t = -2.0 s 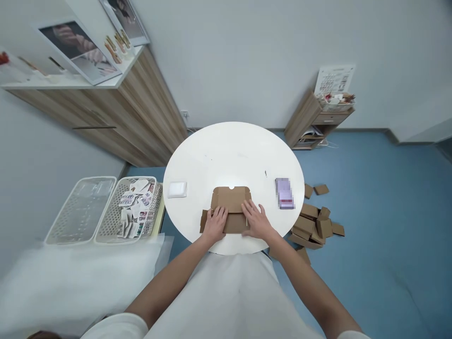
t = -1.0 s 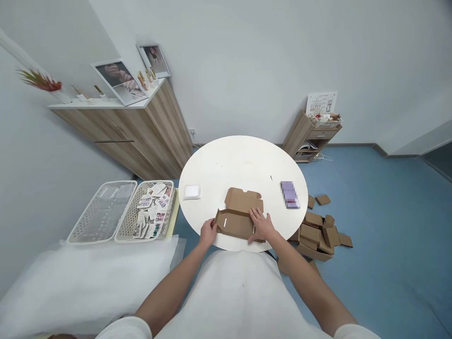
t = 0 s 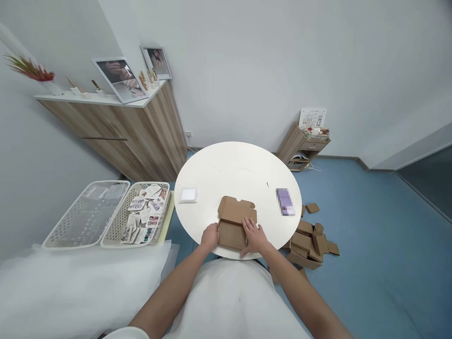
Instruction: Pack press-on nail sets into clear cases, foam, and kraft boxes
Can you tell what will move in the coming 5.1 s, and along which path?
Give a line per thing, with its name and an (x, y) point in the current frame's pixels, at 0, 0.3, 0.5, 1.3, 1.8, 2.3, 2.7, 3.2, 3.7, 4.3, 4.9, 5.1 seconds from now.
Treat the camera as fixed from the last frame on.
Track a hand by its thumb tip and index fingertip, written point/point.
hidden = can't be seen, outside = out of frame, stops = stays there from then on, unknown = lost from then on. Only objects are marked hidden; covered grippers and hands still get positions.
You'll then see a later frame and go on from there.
kraft cardboard mailer box: (235, 223) (234, 223) (232, 224) (235, 221) (237, 225) (240, 224) (244, 212) (248, 207) stops
left hand: (217, 232)/(219, 231) (221, 236)/(216, 222) (219, 251)/(219, 218) (225, 249)/(223, 218) (229, 254)/(225, 221) (234, 246)/(221, 223) (233, 224)/(232, 222) (234, 218)/(235, 216) (232, 221)/(230, 219) (202, 219)/(199, 215) (183, 200)/(181, 195) (185, 201)/(184, 196)

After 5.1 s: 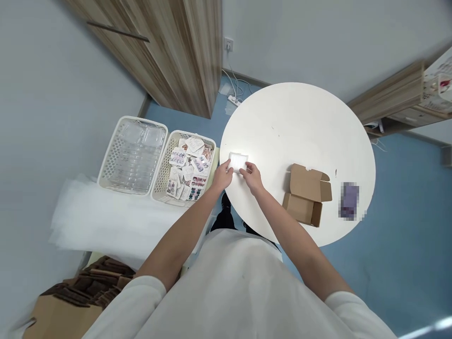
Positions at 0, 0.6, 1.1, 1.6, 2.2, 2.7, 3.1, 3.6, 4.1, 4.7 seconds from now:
kraft cardboard mailer box: (306, 196) (306, 196) (306, 196) (306, 196) (306, 196) (306, 196) (305, 195) (306, 203) (304, 213) (297, 210)
white foam-wrapped nail case: (238, 163) (259, 184) (309, 205) (302, 209) (306, 210) (312, 214) (312, 214) (312, 214) hidden hidden
left hand: (232, 169)/(230, 160) (252, 187)/(248, 182) (298, 214)/(297, 196) (294, 222)/(296, 213) (296, 222)/(296, 207) (296, 195)/(286, 187) (295, 181)/(288, 182) (295, 191)/(294, 188) (298, 218)/(294, 204) (289, 227)/(286, 207)
right hand: (242, 170)/(245, 163) (268, 189)/(266, 185) (312, 212)/(312, 207) (302, 218)/(301, 207) (298, 225)/(299, 211) (337, 205)/(332, 197) (348, 193)/(321, 191) (348, 200)/(324, 197) (323, 228)/(321, 213) (305, 235)/(311, 215)

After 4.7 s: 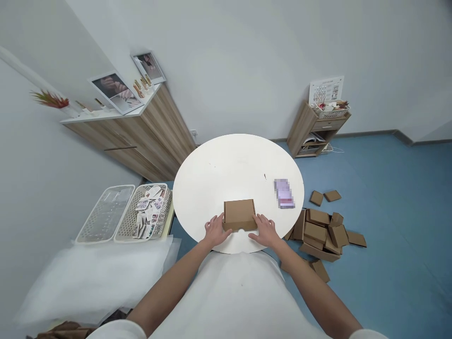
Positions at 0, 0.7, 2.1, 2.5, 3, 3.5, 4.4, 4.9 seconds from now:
kraft cardboard mailer box: (239, 215) (238, 212) (240, 213) (238, 213) (235, 223) (241, 223) (251, 225) (319, 235)
left hand: (231, 230)/(225, 214) (224, 218)/(219, 207) (223, 210)/(224, 211) (221, 221)/(222, 214) (220, 230)/(216, 226) (221, 228)/(217, 221) (244, 223)/(240, 213) (339, 227)/(329, 220)
right hand: (250, 234)/(253, 215) (250, 217)/(253, 202) (254, 207)/(252, 210) (252, 221)/(249, 210) (248, 233)/(249, 222) (239, 238)/(242, 225) (268, 229)/(271, 217) (360, 245)/(367, 240)

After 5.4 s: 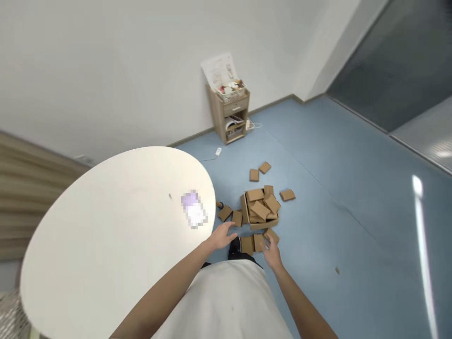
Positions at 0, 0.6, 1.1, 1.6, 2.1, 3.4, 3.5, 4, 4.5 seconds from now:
left hand: (238, 235)/(237, 225) (128, 292)/(132, 274) outside outside outside outside outside outside outside
right hand: (263, 243)/(267, 234) (162, 259)/(166, 253) outside outside outside outside outside outside outside

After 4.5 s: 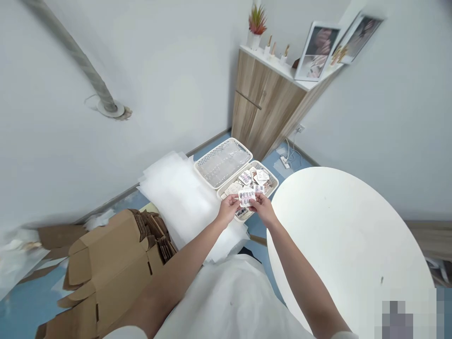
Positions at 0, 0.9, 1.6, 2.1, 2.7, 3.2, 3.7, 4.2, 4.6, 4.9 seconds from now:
card of purple press-on nails: (246, 197) (305, 276) (344, 300) (323, 278) (291, 247) (282, 239) (286, 235) (280, 224) (281, 217) (281, 218)
left hand: (242, 200)/(241, 196) (307, 270)/(307, 260) (351, 298)/(344, 293) (328, 274)/(324, 267) (291, 240)/(289, 239) (277, 239)/(278, 236) (275, 244)/(281, 239) (273, 235)/(277, 229) (273, 228)/(276, 222) (273, 228)/(277, 222)
right hand: (250, 199)/(251, 196) (319, 291)/(316, 276) (355, 317)/(353, 310) (339, 289)/(332, 276) (293, 259)/(300, 246) (281, 249)/(287, 234) (282, 260)/(286, 245) (275, 244)/(279, 231) (276, 236)/(278, 224) (276, 238)/(279, 224)

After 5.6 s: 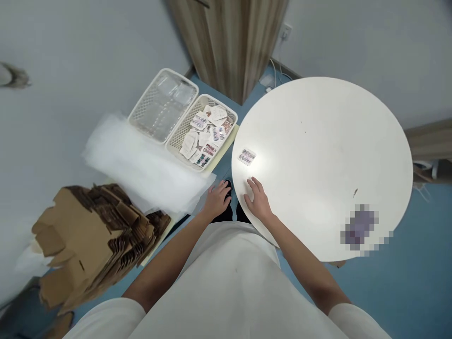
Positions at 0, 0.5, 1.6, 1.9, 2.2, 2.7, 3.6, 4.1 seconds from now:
clear plastic case: hidden hidden (166, 95) (166, 92) (160, 91) (148, 136) (252, 234) (301, 228)
left hand: (230, 198)/(233, 190) (181, 210)/(181, 195) (142, 87)/(156, 93) (146, 85)/(156, 87) (138, 83)/(148, 86) (135, 137)/(136, 137) (246, 238)/(249, 224) (296, 238)/(291, 227)
right hand: (247, 196)/(247, 181) (203, 201)/(197, 196) (173, 93)/(172, 86) (173, 96)/(174, 91) (165, 94)/(167, 89) (150, 128)/(159, 121) (259, 226)/(263, 206) (314, 243)/(312, 229)

